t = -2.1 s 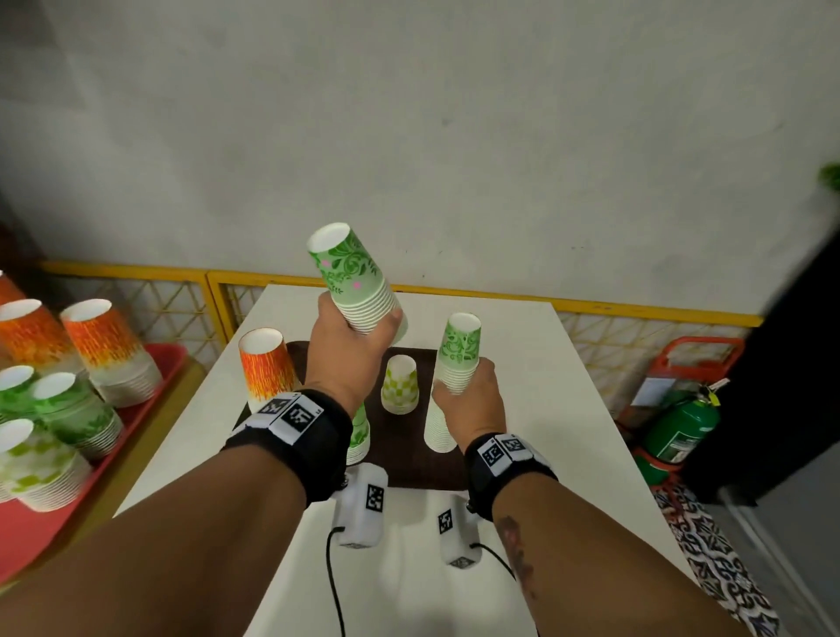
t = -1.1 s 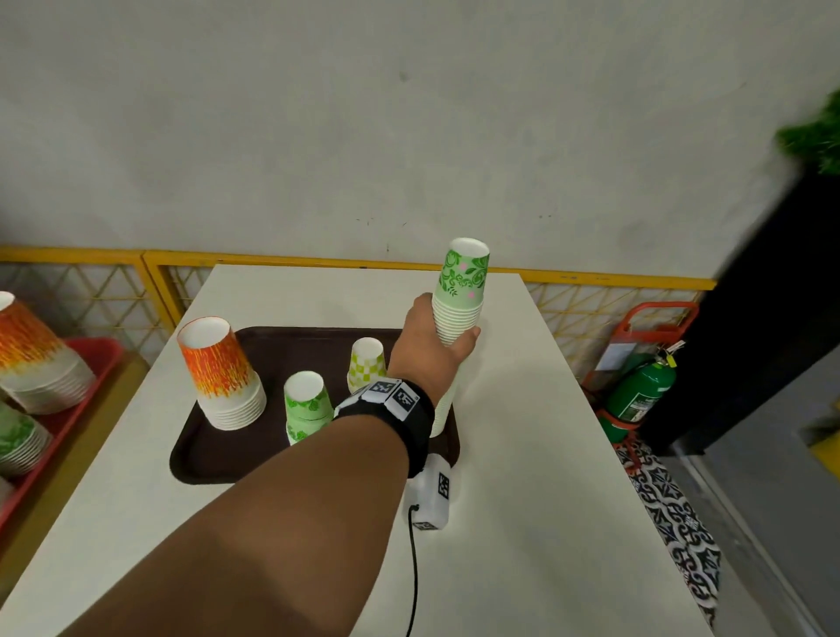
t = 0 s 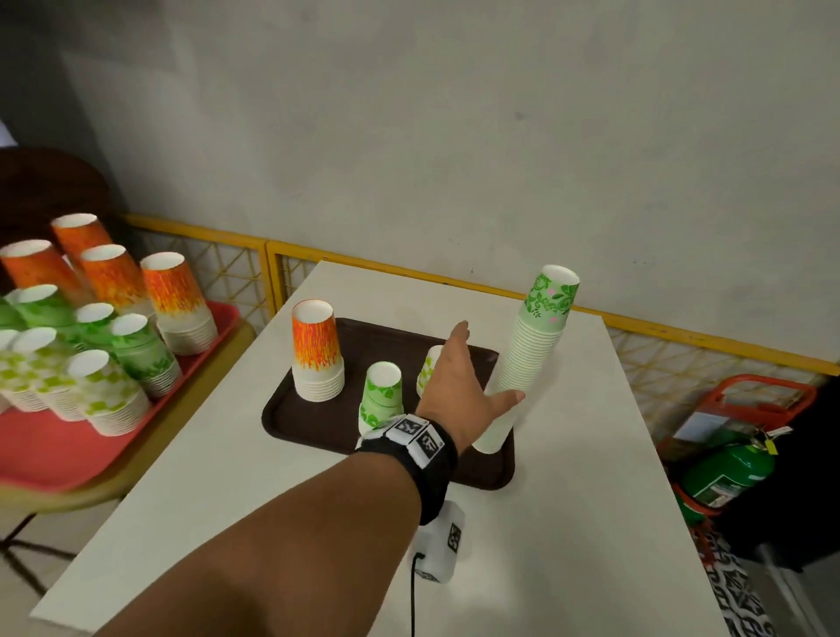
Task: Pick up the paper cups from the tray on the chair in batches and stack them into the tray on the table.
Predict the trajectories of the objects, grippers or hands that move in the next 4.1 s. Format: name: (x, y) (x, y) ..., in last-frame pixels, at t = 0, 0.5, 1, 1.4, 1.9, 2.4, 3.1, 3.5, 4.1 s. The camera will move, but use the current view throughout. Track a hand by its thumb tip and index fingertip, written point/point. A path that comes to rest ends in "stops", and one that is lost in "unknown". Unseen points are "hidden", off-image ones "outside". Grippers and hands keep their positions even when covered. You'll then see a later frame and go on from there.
green checkered paper cup stack: (108, 393) (108, 393) (108, 393) (112, 394) (116, 395) (121, 396) (119, 402) (124, 387) (227, 252)
green checkered paper cup stack: (55, 373) (55, 373) (55, 373) (55, 373) (55, 373) (61, 365) (95, 377) (75, 368) (143, 257)

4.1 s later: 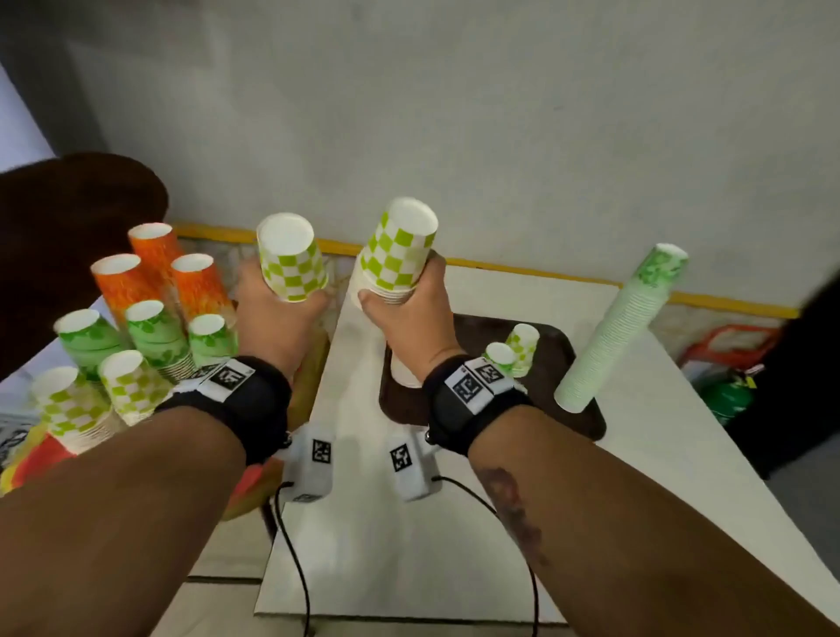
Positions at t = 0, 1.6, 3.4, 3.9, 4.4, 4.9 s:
green checkered paper cup stack: (396, 252) (515, 344) hidden hidden hidden hidden
green checkered paper cup stack: (135, 387) (135, 387) (135, 387) (143, 390) (151, 392) (159, 395)

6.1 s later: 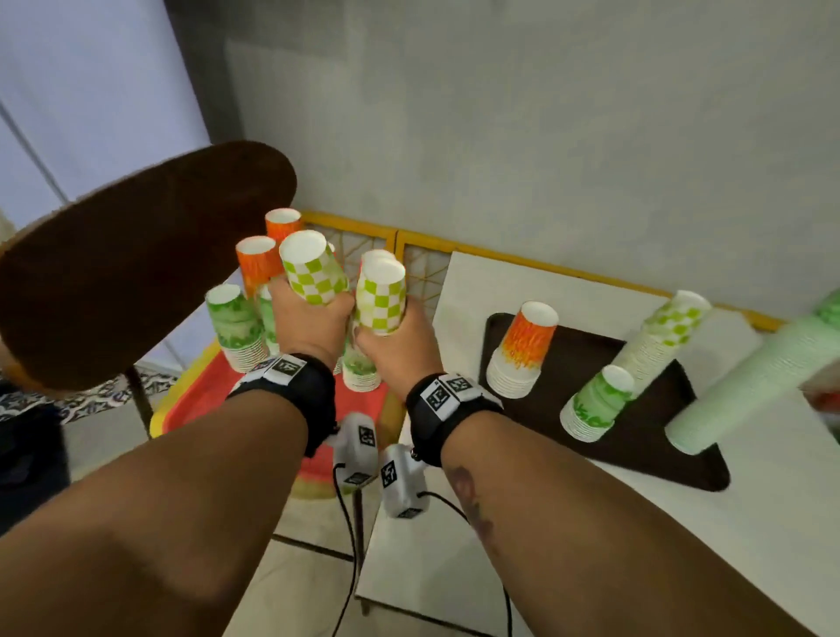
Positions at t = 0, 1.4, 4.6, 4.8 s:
green checkered paper cup stack: (379, 297) (713, 270) hidden hidden
green checkered paper cup stack: (315, 272) (647, 215) hidden hidden
left hand: (350, 295)/(313, 281) (679, 237)/(638, 216) unknown
right hand: (350, 326)/(386, 308) (684, 285)/(718, 281) unknown

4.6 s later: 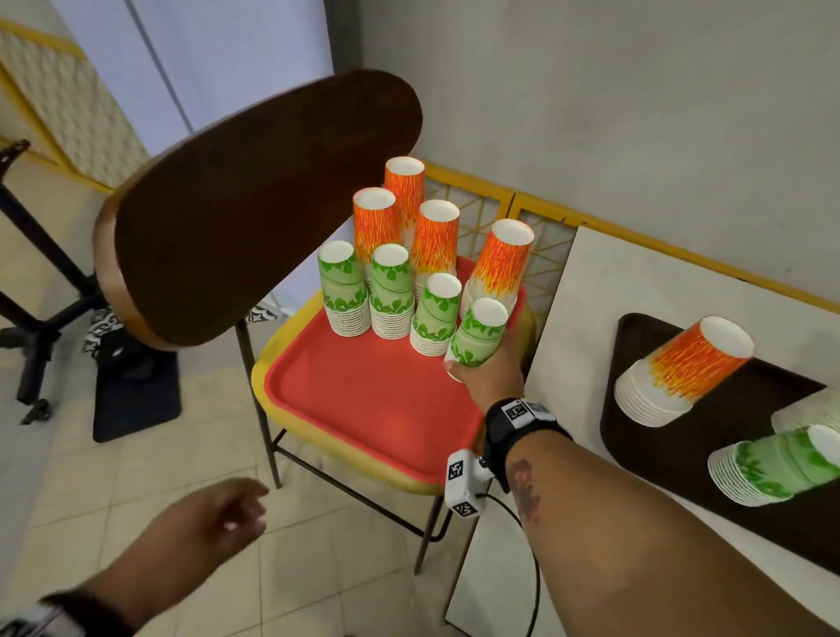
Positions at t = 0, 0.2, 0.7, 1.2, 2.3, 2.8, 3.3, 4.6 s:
green leaf paper cup stack: hidden (474, 339) (474, 345) (488, 347) outside (768, 436) (762, 470) hidden
green leaf paper cup stack: (436, 314) (436, 314) (447, 305) (447, 317) (730, 268) outside hidden outside

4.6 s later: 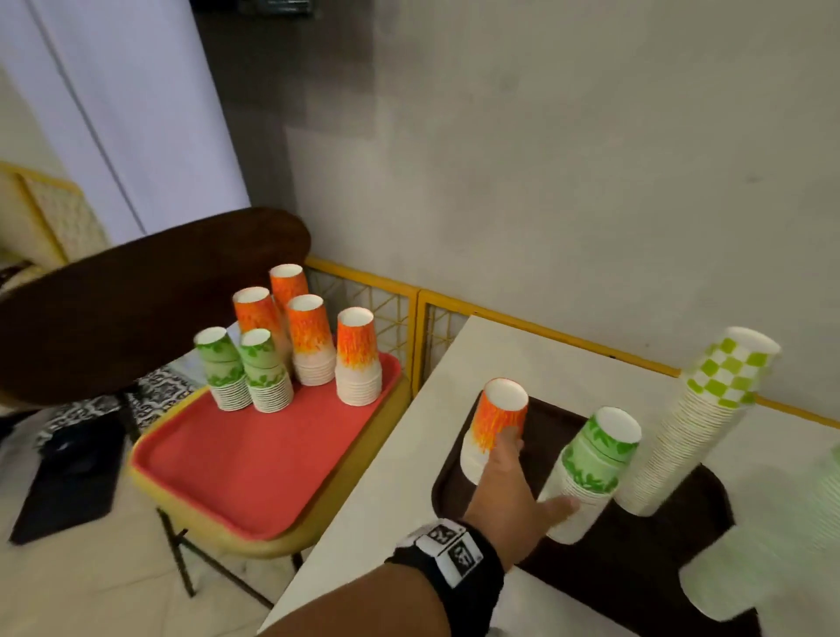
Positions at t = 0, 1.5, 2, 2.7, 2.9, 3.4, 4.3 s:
green leaf paper cup stack: (265, 370) hidden (289, 379) (320, 355) (386, 316) (633, 321) (603, 435)
green leaf paper cup stack: (223, 369) (223, 369) (231, 366) (244, 348) (284, 329) (501, 295) hidden

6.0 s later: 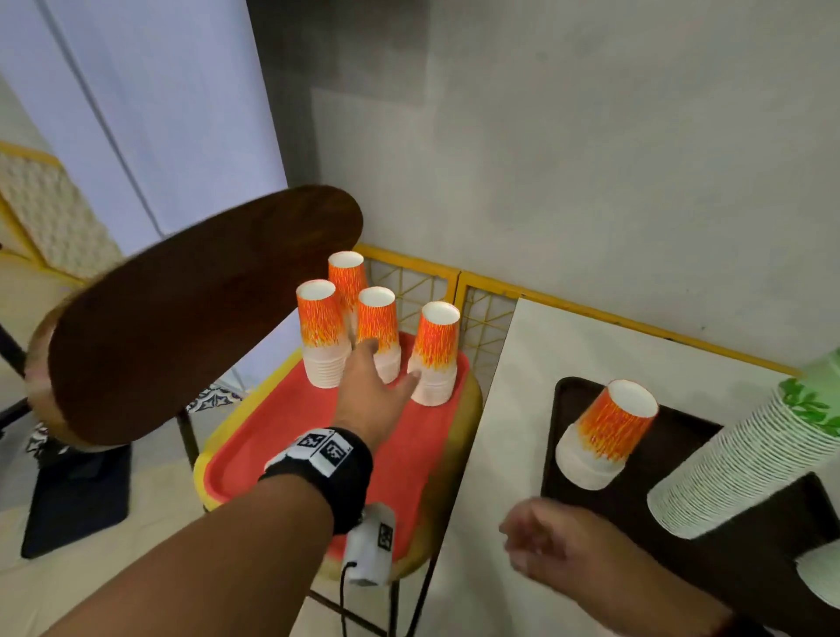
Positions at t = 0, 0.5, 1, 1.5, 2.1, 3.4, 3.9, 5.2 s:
orange flame paper cup stack: (434, 352) (430, 343) (433, 344) (459, 346) (534, 303) (617, 414) hidden hidden
orange flame paper cup stack: (378, 332) (379, 331) (389, 332) (394, 334) (440, 313) hidden hidden hidden

